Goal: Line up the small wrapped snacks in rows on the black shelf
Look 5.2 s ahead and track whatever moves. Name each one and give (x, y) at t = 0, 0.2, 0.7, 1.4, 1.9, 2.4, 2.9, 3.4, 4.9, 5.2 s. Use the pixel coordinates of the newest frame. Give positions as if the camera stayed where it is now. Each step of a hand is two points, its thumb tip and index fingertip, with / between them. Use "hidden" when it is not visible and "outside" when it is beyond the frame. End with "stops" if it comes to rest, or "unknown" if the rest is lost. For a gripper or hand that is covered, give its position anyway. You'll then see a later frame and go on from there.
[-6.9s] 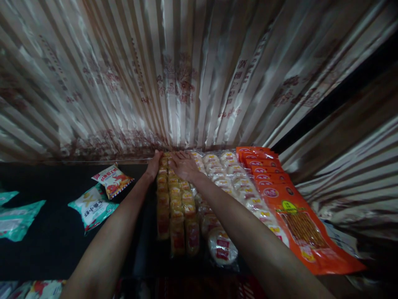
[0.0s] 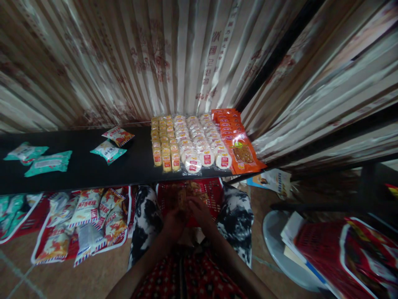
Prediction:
small yellow wrapped snack with red label: (182, 199) (182, 199) (181, 200) (182, 199) (184, 198) (184, 199) (173, 196) (163, 184) (156, 164) (157, 164)
right hand: (189, 201)/(185, 200) (188, 202)/(184, 200) (188, 204)/(183, 201) (188, 206)/(184, 203) (185, 204)/(183, 203) (186, 205)/(184, 204) (181, 202)/(179, 195) (173, 193)/(169, 187) (159, 182)/(157, 169) (159, 183)/(156, 171)

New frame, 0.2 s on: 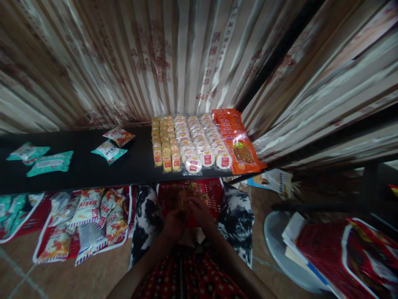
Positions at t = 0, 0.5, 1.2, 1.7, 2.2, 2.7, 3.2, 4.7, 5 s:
small yellow wrapped snack with red label: (182, 199) (181, 200) (183, 199) (184, 198) (184, 199) (173, 196) (164, 184) (156, 164) (157, 164)
right hand: (188, 202)/(184, 200) (189, 204)/(184, 201) (188, 206)/(185, 203) (186, 204)/(183, 203) (187, 205)/(184, 204) (181, 202)/(180, 195) (173, 193)/(169, 187) (159, 182)/(157, 169) (159, 183)/(157, 172)

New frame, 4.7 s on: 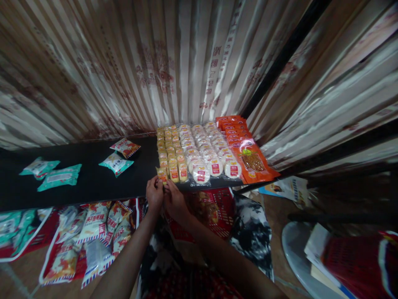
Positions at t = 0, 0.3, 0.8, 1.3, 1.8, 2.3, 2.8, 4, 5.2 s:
left hand: (159, 180)/(159, 177) (160, 180)/(161, 177) (161, 180)/(161, 179) (162, 180)/(159, 176) (162, 174)/(155, 165) (166, 172)/(159, 162) (167, 172)/(158, 163) (162, 172)/(153, 165) (163, 171)/(154, 165)
right hand: (166, 195)/(164, 180) (166, 196)/(163, 183) (170, 193)/(164, 186) (178, 194)/(170, 187) (178, 177)/(179, 164) (175, 173)/(176, 161) (174, 171)/(175, 159) stops

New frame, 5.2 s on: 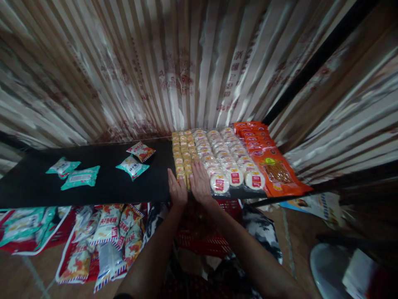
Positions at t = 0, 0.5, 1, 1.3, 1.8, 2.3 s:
left hand: (179, 178)/(170, 171) (179, 178)/(170, 170) (181, 178)/(172, 170) (181, 182)/(171, 172) (185, 188)/(175, 176) (185, 189)/(177, 177)
right hand: (191, 176)/(192, 164) (191, 176)/(191, 164) (190, 176)/(190, 164) (192, 179)/(194, 165) (189, 186)/(190, 172) (191, 183)/(192, 170)

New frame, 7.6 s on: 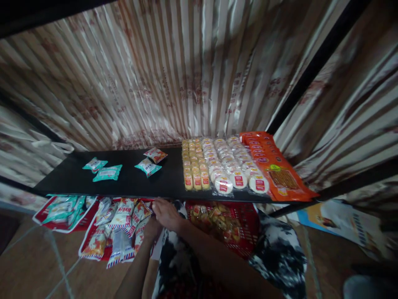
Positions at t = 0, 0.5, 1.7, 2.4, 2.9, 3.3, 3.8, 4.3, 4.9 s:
right hand: (154, 205)/(150, 206) (205, 198)/(196, 196) (208, 185)/(206, 173) stops

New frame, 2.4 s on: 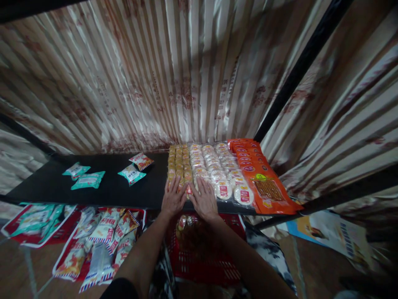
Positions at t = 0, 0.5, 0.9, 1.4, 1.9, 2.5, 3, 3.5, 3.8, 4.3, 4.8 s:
left hand: (184, 194)/(188, 183) (184, 195)/(187, 183) (184, 195)/(186, 183) (184, 194)/(187, 183) (185, 194)/(188, 182) (185, 194)/(188, 183) (185, 194)/(187, 183) (184, 195)/(187, 183) (184, 194)/(187, 183) (185, 195)/(186, 182) (182, 193)/(180, 179)

